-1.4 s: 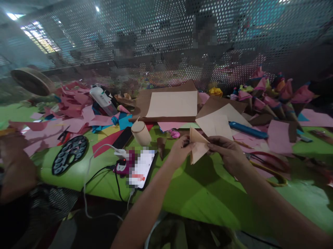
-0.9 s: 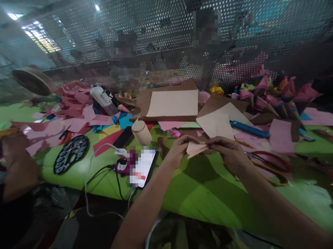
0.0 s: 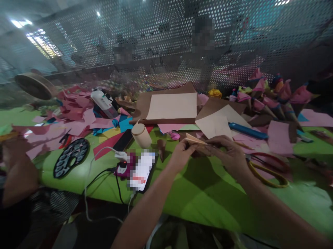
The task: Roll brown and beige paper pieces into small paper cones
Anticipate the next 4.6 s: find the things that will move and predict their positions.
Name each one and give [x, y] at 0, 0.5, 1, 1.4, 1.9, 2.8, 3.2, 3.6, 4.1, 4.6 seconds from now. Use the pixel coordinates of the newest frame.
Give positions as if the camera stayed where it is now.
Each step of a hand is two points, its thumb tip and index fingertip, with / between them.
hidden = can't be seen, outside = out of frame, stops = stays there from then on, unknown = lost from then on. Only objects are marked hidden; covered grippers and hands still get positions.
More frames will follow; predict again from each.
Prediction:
small folded beige paper cone: [195, 140] [196, 142] [196, 141] [194, 142] [200, 146] [202, 145] [201, 145] [201, 144] [202, 143] [209, 137]
left hand: [202, 144]/[198, 145] [205, 146]/[202, 147] [204, 145]/[199, 147] [203, 145]/[199, 148] [199, 155]/[200, 155] [208, 147]/[205, 152] [207, 149]/[204, 153] [207, 150]/[205, 150] [201, 147]/[200, 150] [195, 140]/[195, 150]
right hand: [206, 146]/[206, 143] [206, 145]/[206, 145] [206, 147]/[204, 146] [204, 149]/[202, 149] [200, 149]/[202, 146] [210, 141]/[213, 141] [208, 143]/[211, 142] [210, 142]/[211, 140] [211, 141]/[211, 145] [218, 136]/[221, 140]

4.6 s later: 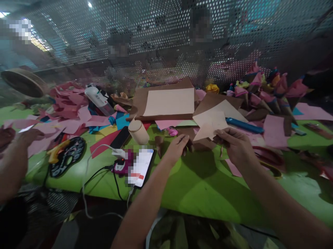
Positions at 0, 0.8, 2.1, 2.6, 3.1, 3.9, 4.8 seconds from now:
small folded beige paper cone: [206, 133] [203, 135] [197, 139] [196, 142] [196, 139] [199, 145] [201, 141]
left hand: [192, 136]/[192, 146] [197, 142]/[193, 146] [192, 137]/[193, 144] [192, 136]/[190, 141] [199, 142]/[197, 140] [198, 141]/[197, 147] [199, 143]/[201, 136]
right hand: [215, 131]/[217, 135] [212, 133]/[215, 137] [206, 137]/[205, 140] [203, 140]/[203, 143] [205, 138]/[202, 139] [207, 137]/[204, 132] [204, 139]/[205, 138]

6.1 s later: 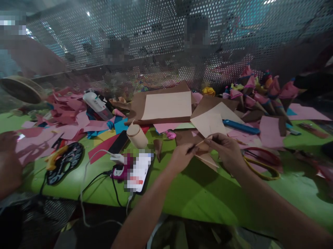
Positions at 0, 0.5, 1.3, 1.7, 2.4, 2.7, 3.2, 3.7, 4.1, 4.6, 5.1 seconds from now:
small folded beige paper cone: [205, 151] [203, 152] [203, 147] [204, 144] [202, 143] [201, 144] [203, 145] [201, 144] [196, 141] [199, 139] [202, 136]
left hand: [197, 148]/[199, 153] [195, 147]/[198, 152] [195, 145]/[197, 146] [191, 142]/[190, 150] [193, 144]/[191, 150] [195, 144]/[193, 149] [196, 146]/[192, 152] [194, 144]/[191, 150] [192, 140]/[187, 146] [196, 141]/[196, 145] [197, 143]/[200, 147]
right hand: [203, 140]/[207, 142] [204, 139]/[205, 140] [196, 148]/[199, 150] [199, 144]/[200, 147] [198, 144]/[208, 151] [198, 145]/[202, 150] [197, 147]/[197, 147] [200, 143]/[200, 143] [202, 142]/[198, 140] [200, 146]/[200, 144] [202, 141]/[204, 142]

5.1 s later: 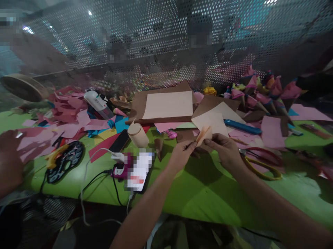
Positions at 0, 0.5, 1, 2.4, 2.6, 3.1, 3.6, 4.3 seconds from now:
small folded beige paper cone: [203, 136] [205, 135] [206, 134] [204, 143] [204, 145] [199, 143] [201, 145] [196, 140]
left hand: [198, 143]/[201, 146] [196, 145]/[201, 148] [198, 146]/[202, 148] [196, 148]/[198, 152] [200, 148]/[199, 152] [195, 144]/[196, 148] [200, 147]/[198, 147] [194, 142]/[190, 148]
right hand: [204, 140]/[205, 141] [204, 140]/[207, 143] [206, 139]/[209, 143] [203, 141]/[205, 141] [203, 141]/[206, 143] [200, 148]/[199, 144] [205, 143]/[203, 142] [205, 139]/[204, 146]

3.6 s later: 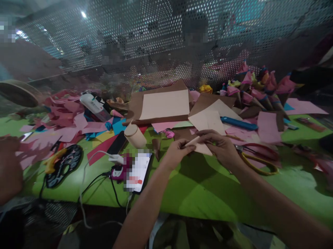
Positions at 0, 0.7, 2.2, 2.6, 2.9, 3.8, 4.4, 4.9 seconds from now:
small folded beige paper cone: [198, 144] [193, 139] [201, 131] [198, 135] [193, 139] [191, 139] [192, 140] [176, 134]
left hand: [197, 146]/[195, 146] [190, 141]/[187, 147] [185, 138]/[186, 144] [186, 141]/[187, 145] [193, 142]/[189, 147] [193, 143]/[185, 148] [192, 144]/[185, 149] [173, 136]/[173, 138]
right hand: [201, 142]/[199, 141] [200, 138]/[201, 144] [206, 133]/[211, 138] [204, 135]/[208, 141] [196, 145]/[199, 146] [199, 139]/[201, 145] [195, 143]/[199, 147] [209, 131]/[207, 130]

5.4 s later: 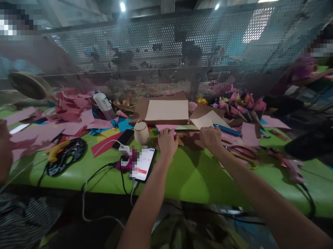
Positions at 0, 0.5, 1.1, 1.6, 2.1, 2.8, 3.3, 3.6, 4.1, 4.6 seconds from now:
square beige paper sheet: [206, 121] [203, 111] [202, 180] [198, 175] [198, 165] [201, 160] [202, 159] [203, 159] stops
left hand: [176, 136]/[174, 129] [172, 130]/[171, 121] [191, 179]/[192, 165] [201, 212]/[202, 189] [190, 171]/[190, 174] [187, 165]/[186, 168] stops
right hand: [202, 132]/[201, 133] [222, 121]/[220, 121] [224, 181]/[219, 184] [227, 180]/[222, 179] [223, 171]/[221, 172] [224, 173]/[218, 171] [227, 174]/[219, 173] [227, 174]/[220, 173] [227, 177]/[220, 170] [229, 185]/[222, 173]

